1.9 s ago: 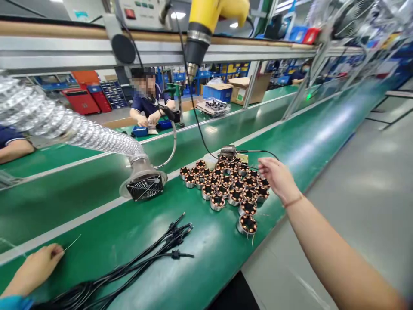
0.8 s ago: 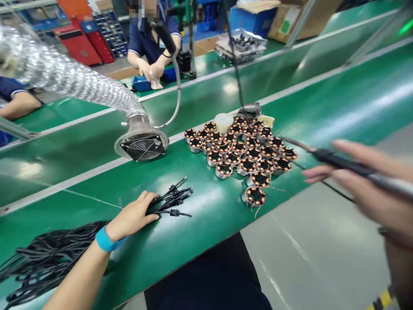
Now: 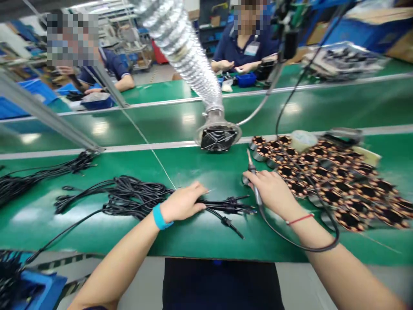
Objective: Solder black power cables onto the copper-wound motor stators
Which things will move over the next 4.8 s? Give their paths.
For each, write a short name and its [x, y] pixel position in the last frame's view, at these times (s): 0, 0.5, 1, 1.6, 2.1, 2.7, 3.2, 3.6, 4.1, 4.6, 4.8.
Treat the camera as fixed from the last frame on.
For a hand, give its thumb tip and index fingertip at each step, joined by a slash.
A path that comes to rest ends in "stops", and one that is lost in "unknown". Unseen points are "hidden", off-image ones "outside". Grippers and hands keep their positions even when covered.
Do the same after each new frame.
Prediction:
soldering iron: [256, 183] [249, 176] [253, 176] [252, 178] [256, 180] [257, 181] [256, 181] [260, 180] [254, 186] [247, 185] [249, 183]
copper-wound motor stator: [249, 178] [241, 172] [242, 173] [243, 174] [246, 173] [247, 173] [246, 172] [250, 172] [243, 181] [237, 184] [240, 183]
coiled black power cable: hidden [132, 190] [146, 166] [165, 165] [165, 165] [165, 165] [165, 165] [165, 165] [165, 165] [166, 161] [168, 161]
bunch of black power cables: [137, 198] [144, 204] [138, 203] [143, 197] [154, 201] [162, 199] [169, 197] [167, 197] [158, 190] stops
thin silver solder wire: [154, 153] [99, 157] [112, 135] [174, 139] [151, 154] [157, 159] [173, 136] [169, 149] [167, 142] [160, 136] [165, 133]
left hand: [201, 204]/[205, 193] [130, 192]/[145, 183] [133, 170]/[139, 160] [202, 192]/[203, 193] [217, 215]/[218, 209] [222, 227]/[225, 227] [226, 196]/[224, 198] [227, 208]/[226, 212] [232, 173]/[228, 179] [237, 171]/[232, 181] [237, 172]/[233, 179]
right hand: [252, 183]/[245, 177] [242, 175]/[240, 167] [244, 177]/[241, 167] [246, 178]/[241, 169] [249, 177]/[245, 167] [250, 178]/[245, 167] [251, 177]/[246, 166] [258, 174]/[250, 164] [250, 180]/[244, 168] [240, 191]/[234, 172] [238, 190]/[237, 169]

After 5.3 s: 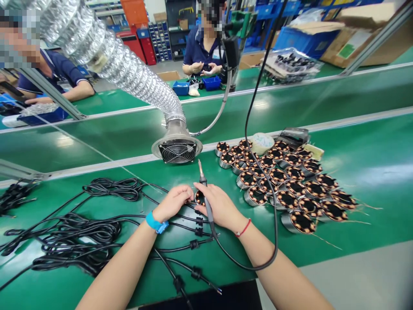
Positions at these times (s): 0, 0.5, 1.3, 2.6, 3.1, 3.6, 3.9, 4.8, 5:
soldering iron: [206, 197] [210, 196] [217, 195] [219, 195] [221, 199] [214, 195] [226, 191] [221, 193] [220, 193]
copper-wound motor stator: [200, 198] [203, 193] [209, 191] [210, 190] [212, 193] [207, 190] [216, 185] [212, 185] [211, 185]
thin silver solder wire: [106, 156] [112, 158] [78, 150] hidden hidden [111, 175] [129, 176] [122, 171] [122, 171]
left hand: [194, 192]/[192, 199] [195, 201]/[192, 205] [161, 177]/[164, 173] unknown
right hand: [197, 207]/[194, 185] [200, 201]/[198, 180] [209, 197]/[204, 177] [213, 199]/[209, 179] [212, 205]/[208, 181] [211, 193]/[203, 178] [223, 192]/[216, 172] [204, 195]/[209, 177] [204, 196]/[208, 177]

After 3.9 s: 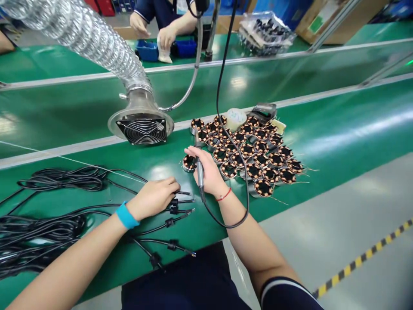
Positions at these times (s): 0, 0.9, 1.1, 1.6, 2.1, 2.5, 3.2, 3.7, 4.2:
soldering iron: [199, 168] [193, 170] [192, 170] [194, 171] [196, 169] [192, 169] [208, 188] stops
copper-wound motor stator: [190, 163] [185, 163] [184, 163] [185, 161] [187, 162] [180, 170] [177, 173] stops
thin silver solder wire: [81, 162] [63, 156] [63, 157] [67, 169] [67, 159] [65, 173] [71, 177] [73, 177] [76, 176]
left hand: [173, 192]/[178, 191] [171, 176]/[175, 182] [171, 175]/[174, 184] [172, 176]/[175, 179] [166, 172]/[167, 179] [164, 176]/[164, 182] [162, 182]/[161, 187] stops
right hand: [197, 169]/[188, 150] [176, 174]/[181, 155] [176, 175]/[179, 155] [178, 174]/[181, 158] [186, 169]/[184, 152] [186, 167]/[181, 153] [195, 187]/[191, 179] [192, 189]/[187, 183] [192, 188]/[188, 181]

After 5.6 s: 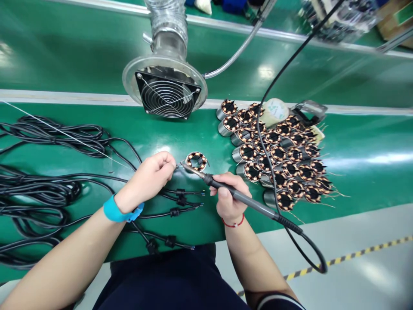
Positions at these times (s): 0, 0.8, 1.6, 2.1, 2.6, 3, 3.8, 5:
soldering iron: [237, 195] [238, 195] [205, 177] [200, 175] [203, 174] [205, 174] [229, 190] [220, 207]
coiled black power cable: [58, 137] [59, 138] [51, 137] [40, 137] [37, 138] [40, 139] [50, 140] [64, 142]
thin silver solder wire: [71, 137] [71, 138] [64, 135] [58, 134] [53, 99] [58, 119] [74, 130] [84, 134]
left hand: [173, 166]/[173, 170] [173, 167]/[172, 171] [173, 164]/[171, 170] [173, 160]/[170, 167] [178, 172]/[182, 173] [174, 168]/[173, 171] [177, 168]/[175, 169] [175, 166]/[174, 168]
right hand: [217, 188]/[213, 178] [219, 187]/[218, 175] [192, 170]/[188, 152] [185, 169]/[182, 148] [185, 172]/[190, 148] [189, 171]/[192, 150] [211, 177]/[214, 158] [202, 199]/[209, 190]

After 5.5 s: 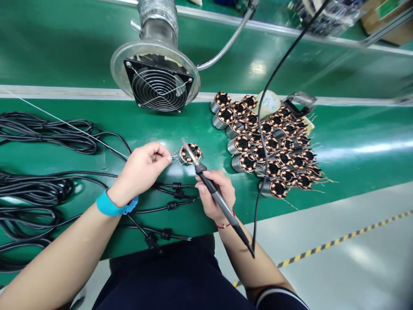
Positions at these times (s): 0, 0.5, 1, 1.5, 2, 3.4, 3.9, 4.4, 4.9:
soldering iron: [214, 191] [217, 196] [220, 193] [217, 179] [198, 169] [199, 165] [195, 161] [218, 196] [218, 201]
coiled black power cable: [48, 133] [49, 134] [48, 135] [39, 133] [32, 132] [34, 133] [30, 132] [41, 133] [54, 134]
thin silver solder wire: [71, 125] [71, 126] [70, 126] [63, 123] [51, 118] [53, 96] [50, 110] [62, 114] [79, 122]
left hand: [169, 159]/[169, 160] [169, 159]/[170, 160] [170, 159]/[171, 160] [170, 159]/[170, 159] [171, 158]/[170, 159] [173, 160]/[177, 164] [170, 158]/[171, 162] stops
right hand: [200, 187]/[204, 175] [202, 190]/[206, 180] [203, 188]/[209, 176] [196, 166]/[194, 147] [184, 168]/[186, 145] [187, 164]/[185, 145] [182, 155]/[184, 135] [204, 189]/[209, 176] [202, 192]/[206, 183]

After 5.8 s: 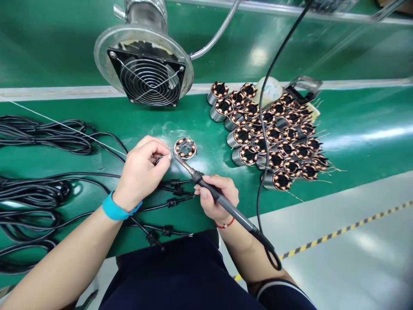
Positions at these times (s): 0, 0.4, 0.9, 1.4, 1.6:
soldering iron: [218, 197] [218, 195] [211, 189] [209, 179] [191, 164]
right hand: [200, 189]/[202, 179] [201, 188]/[206, 177] [195, 184]/[200, 164] [193, 172]/[188, 154] [183, 160]/[174, 141]

